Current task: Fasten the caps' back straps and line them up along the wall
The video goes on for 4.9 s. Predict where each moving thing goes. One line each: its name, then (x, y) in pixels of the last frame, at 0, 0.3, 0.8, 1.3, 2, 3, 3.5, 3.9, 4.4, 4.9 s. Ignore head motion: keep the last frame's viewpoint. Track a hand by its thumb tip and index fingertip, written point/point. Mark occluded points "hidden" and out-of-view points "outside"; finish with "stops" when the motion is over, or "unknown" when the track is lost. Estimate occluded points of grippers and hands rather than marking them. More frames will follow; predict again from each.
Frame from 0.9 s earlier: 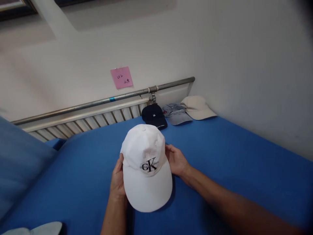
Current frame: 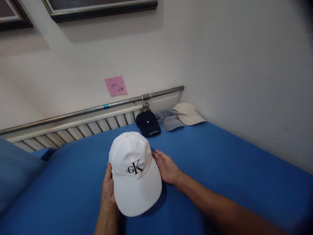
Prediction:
white CK logo cap: (134, 172) (120, 166) (122, 156) (123, 130) (127, 130) stops
left hand: (114, 162)/(126, 157) (99, 164)/(111, 156) (103, 169)/(111, 160) (121, 159)/(126, 159) (124, 155)/(130, 159) (124, 155)/(130, 158) (123, 154)/(130, 158) (122, 158)/(128, 162) (86, 214)/(91, 213) outside
right hand: (154, 150)/(148, 153) (141, 174)/(140, 172) (138, 166)/(140, 164) (129, 139)/(132, 138) (133, 134)/(132, 136) (135, 138)/(137, 133) (139, 146)/(138, 139) (147, 162)/(144, 158) (145, 169)/(143, 168) (145, 169)/(143, 169)

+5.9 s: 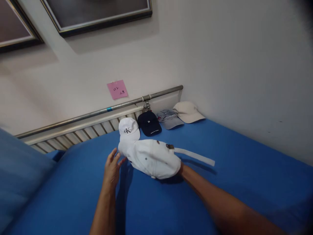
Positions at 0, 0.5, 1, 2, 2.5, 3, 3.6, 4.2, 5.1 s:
off-white cap with polo pony logo: (120, 197) (149, 175) (149, 169) (141, 174) stops
left hand: (120, 152)/(117, 149) (142, 174)/(142, 170) (132, 177)/(134, 177) (130, 175)/(131, 172) (135, 175)/(137, 173) (129, 172)/(129, 169) (129, 172)/(129, 169) (133, 174)/(134, 171) (135, 174)/(135, 172)

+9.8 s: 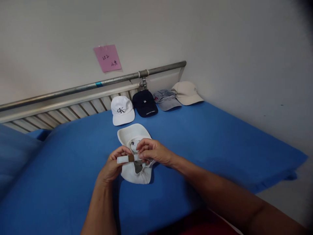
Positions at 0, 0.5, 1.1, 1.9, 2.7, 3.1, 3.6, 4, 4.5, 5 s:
left hand: (130, 158)/(129, 154) (134, 158)/(132, 154) (127, 152)/(129, 158) (129, 159)/(126, 163) (133, 157)/(128, 160) (131, 161)/(136, 156) (134, 167)/(136, 166) (133, 158)/(137, 152) (134, 150)/(136, 152) (136, 154)/(133, 150)
right hand: (140, 157)/(138, 150) (139, 157)/(138, 152) (135, 157)/(139, 156) (134, 157)/(142, 161) (134, 162)/(133, 158) (140, 153)/(136, 152) (140, 160)/(140, 160) (139, 158)/(139, 157) (139, 158)/(141, 159) (142, 153)/(143, 155)

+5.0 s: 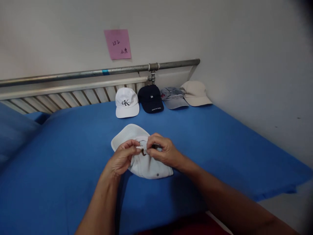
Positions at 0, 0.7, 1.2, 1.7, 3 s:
left hand: (142, 150)/(139, 145) (143, 151)/(139, 145) (142, 151)/(139, 145) (142, 151)/(139, 146) (145, 158)/(143, 161)
right hand: (148, 150)/(149, 151) (148, 149)/(147, 155) (146, 150)/(144, 146) (144, 153)/(144, 149) (148, 151)/(150, 152)

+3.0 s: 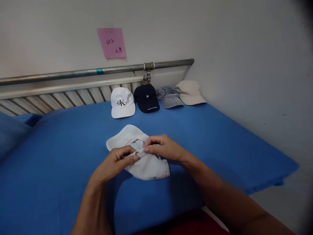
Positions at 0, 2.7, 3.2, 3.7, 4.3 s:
off-white cap with polo pony logo: (139, 153) (102, 177) (114, 172) (123, 157) (126, 153)
right hand: (144, 151)/(146, 152) (136, 164)/(131, 162) (139, 157)/(138, 156) (139, 151)/(138, 151) (141, 147)/(140, 147)

